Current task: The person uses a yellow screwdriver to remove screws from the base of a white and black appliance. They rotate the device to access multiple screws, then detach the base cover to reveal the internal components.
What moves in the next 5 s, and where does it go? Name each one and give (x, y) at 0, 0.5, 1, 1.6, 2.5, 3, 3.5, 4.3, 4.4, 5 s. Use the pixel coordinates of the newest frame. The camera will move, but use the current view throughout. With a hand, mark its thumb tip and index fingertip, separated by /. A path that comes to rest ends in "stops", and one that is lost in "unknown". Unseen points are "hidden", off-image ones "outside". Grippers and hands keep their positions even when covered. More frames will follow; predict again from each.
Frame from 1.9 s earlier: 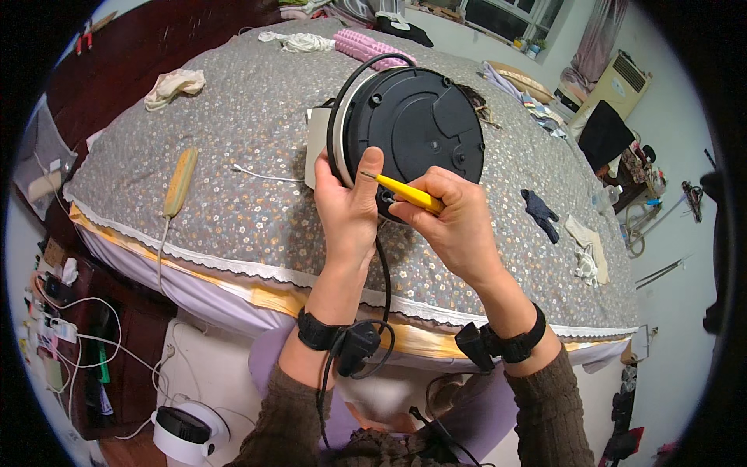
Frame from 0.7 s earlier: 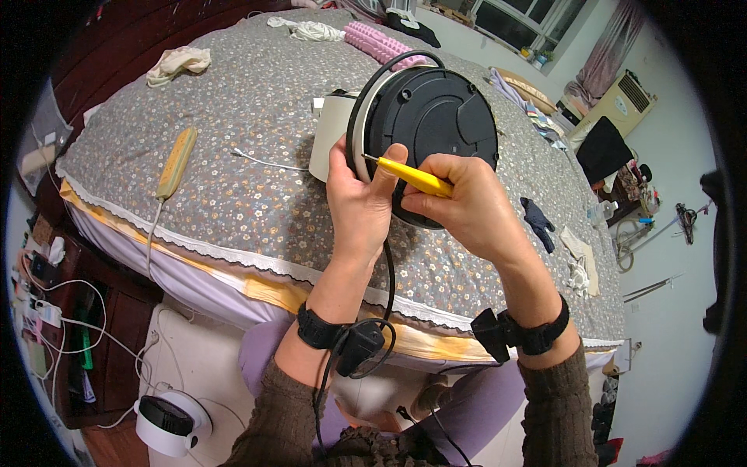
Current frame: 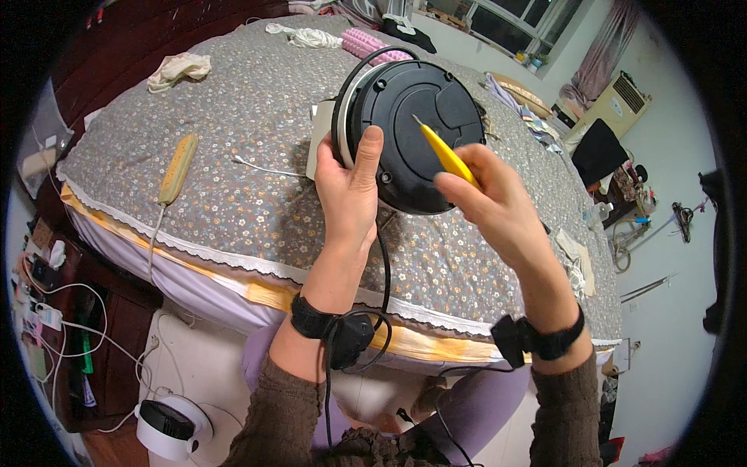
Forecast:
yellow screwdriver: (447, 155) (434, 200) (425, 196) (422, 196) (422, 198) (408, 195) (416, 190) (421, 199) stops
left hand: (368, 125)/(357, 125) (376, 129)/(363, 128) (381, 134)/(362, 128) stops
right hand: (434, 183)/(447, 175) (462, 220)/(452, 195) (458, 215)/(444, 192) (461, 218)/(439, 191) (455, 223)/(437, 197) (442, 219)/(438, 207) (453, 213)/(443, 201) (446, 227)/(457, 225) (445, 226)/(456, 224) (440, 223)/(455, 224)

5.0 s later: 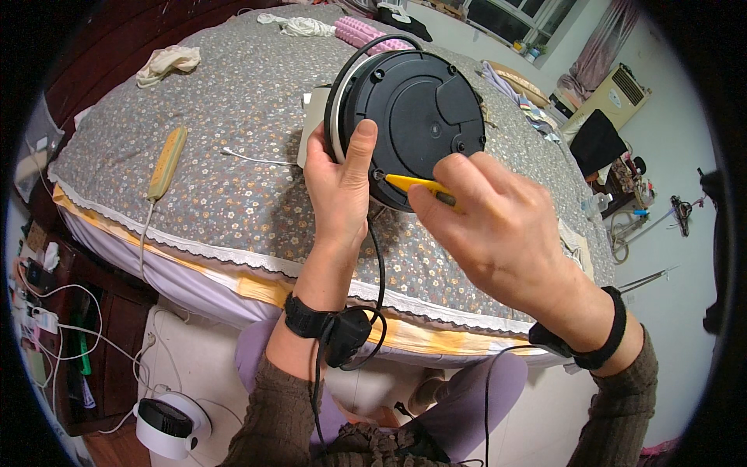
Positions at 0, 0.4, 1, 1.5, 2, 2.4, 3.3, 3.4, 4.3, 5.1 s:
white and black appliance: (393, 127) (391, 130) (398, 136) (392, 136) (395, 131) (392, 130) (396, 140) (396, 138) (400, 141) (409, 140)
yellow screwdriver: (413, 184) (389, 185) (401, 189) (408, 193) (392, 190) (394, 185) (425, 206) (426, 209) (430, 226) (393, 197)
left hand: (367, 120)/(350, 117) (362, 123)/(351, 120) (368, 126)/(365, 122) (358, 125)/(354, 123) (362, 126)/(357, 128) (362, 126)/(357, 124) (366, 130)/(357, 125) (367, 129)/(355, 124) (363, 138)/(353, 131) (361, 136)/(358, 136)
right hand: (436, 212)/(452, 212) (420, 218)/(425, 209) (424, 207)/(427, 199) (419, 203)/(412, 196) (425, 227)/(430, 226) (438, 214)/(438, 212) (420, 185)/(420, 212) (413, 191)/(414, 211) (409, 199)/(405, 212) (428, 215)/(430, 209)

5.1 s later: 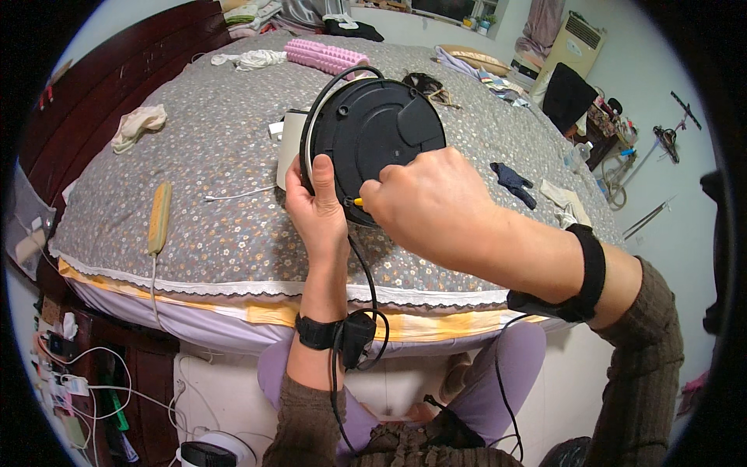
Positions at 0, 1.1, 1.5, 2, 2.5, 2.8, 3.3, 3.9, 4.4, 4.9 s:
yellow screwdriver: (358, 202) (363, 206) (378, 209) (356, 202) (398, 224) (406, 220) (372, 199) (384, 208) (401, 225) (384, 210)
left hand: (317, 155)/(319, 155) (316, 156)/(320, 157) (314, 155)/(320, 157) (318, 154)/(320, 156) (338, 160)/(316, 144) (363, 180)/(316, 143) (355, 169)/(315, 139) (319, 163)/(315, 145) (315, 161)/(313, 144) (315, 156)/(316, 144)
right hand: (394, 211)/(396, 204) (386, 210)/(388, 212) (372, 228)/(379, 203) (379, 230)/(388, 217) (371, 204)/(374, 216) (378, 199)/(388, 197) (410, 218)/(396, 198) (395, 217)/(399, 208) (396, 200)/(393, 205) (403, 224)/(404, 203)

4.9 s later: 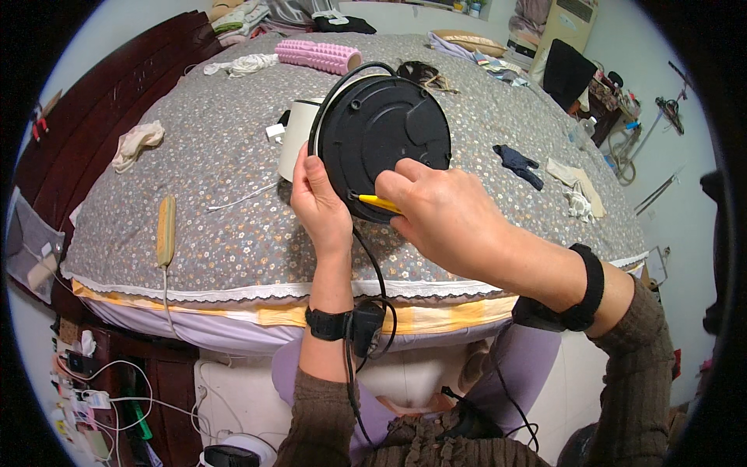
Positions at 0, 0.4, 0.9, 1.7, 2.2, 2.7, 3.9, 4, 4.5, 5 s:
white and black appliance: (368, 144) (365, 144) (367, 144) (367, 142) (369, 144) (368, 144) (378, 147) (378, 147) (380, 140) (391, 133)
yellow screwdriver: (379, 204) (372, 198) (405, 210) (371, 191) (385, 202) (391, 209) (416, 224) (415, 223) (413, 215) (419, 162)
left hand: (307, 156)/(310, 144) (302, 159)/(307, 146) (373, 195)/(317, 126) (335, 178)/(315, 143) (317, 158)/(307, 129) (321, 159)/(308, 132) (352, 168)/(332, 135) (362, 178)/(336, 134) (385, 185)/(369, 148) (389, 165)/(375, 118)
right hand: (400, 217)/(399, 195) (382, 205)/(383, 201) (394, 186)/(386, 192) (414, 201)/(407, 185) (399, 211)/(400, 194) (372, 232)/(378, 195) (418, 206)/(399, 226) (417, 205)/(396, 222) (404, 181)/(385, 195) (436, 186)/(431, 162)

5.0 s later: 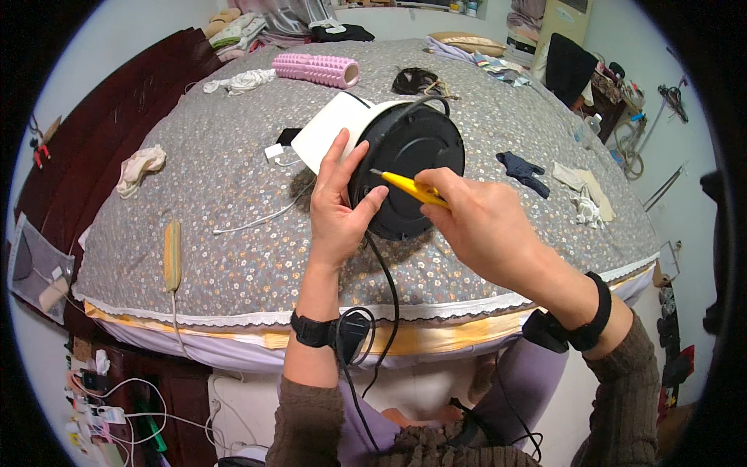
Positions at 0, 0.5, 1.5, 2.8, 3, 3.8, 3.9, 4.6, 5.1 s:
white and black appliance: (383, 156) (389, 157) (398, 161) (392, 159) (392, 164) (390, 161) (390, 161) (388, 173) (389, 163)
yellow screwdriver: (412, 188) (397, 173) (420, 200) (406, 196) (427, 202) (427, 207) (428, 207) (444, 220) (443, 160)
left hand: (383, 190)/(366, 143) (405, 217)/(373, 164) (394, 192)/(360, 152) (403, 196)/(361, 160) (412, 202)/(367, 164) (417, 207)/(372, 168) (418, 209)/(372, 171) (388, 217)/(345, 182) (351, 183)/(319, 154)
right hand: (431, 213)/(425, 187) (412, 184)/(402, 173) (441, 222)/(436, 197) (430, 214)/(432, 202) (441, 194)/(433, 197) (453, 226)/(447, 209) (454, 228)/(449, 207) (450, 233)/(446, 240) (440, 163)/(429, 155)

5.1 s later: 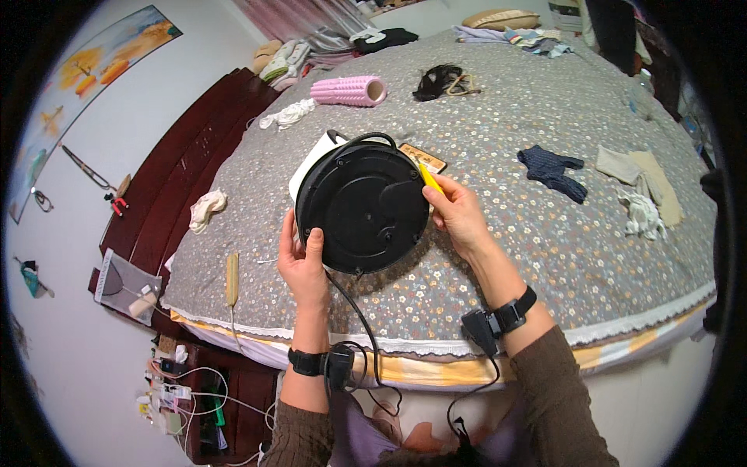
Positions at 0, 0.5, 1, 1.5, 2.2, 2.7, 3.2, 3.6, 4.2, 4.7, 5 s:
white and black appliance: (360, 201) (364, 205) (369, 207) (372, 210) (374, 209) (374, 209) (370, 207) (359, 205) (351, 206) (355, 192) (351, 196)
yellow screwdriver: (430, 181) (439, 182) (447, 189) (452, 186) (458, 192) (458, 182) (493, 180) (444, 265) (541, 287) (453, 147) (434, 153)
left hand: (318, 230)/(292, 207) (324, 236)/(330, 216) (316, 236)/(304, 210) (354, 250)/(317, 215) (352, 264)/(322, 222) (375, 279)/(356, 252) (365, 272)/(349, 250) (392, 276)/(374, 255) (409, 263)/(356, 239) (416, 213)/(361, 179) (399, 220)/(362, 194)
right hand: (421, 186)/(417, 177) (426, 180)/(418, 174) (434, 186)/(426, 180) (433, 185)/(431, 182) (447, 179)/(441, 184) (444, 185)/(443, 197) (477, 187)/(472, 185) (431, 278)/(428, 264) (522, 296)/(531, 292) (436, 172)/(436, 149) (417, 188)/(417, 161)

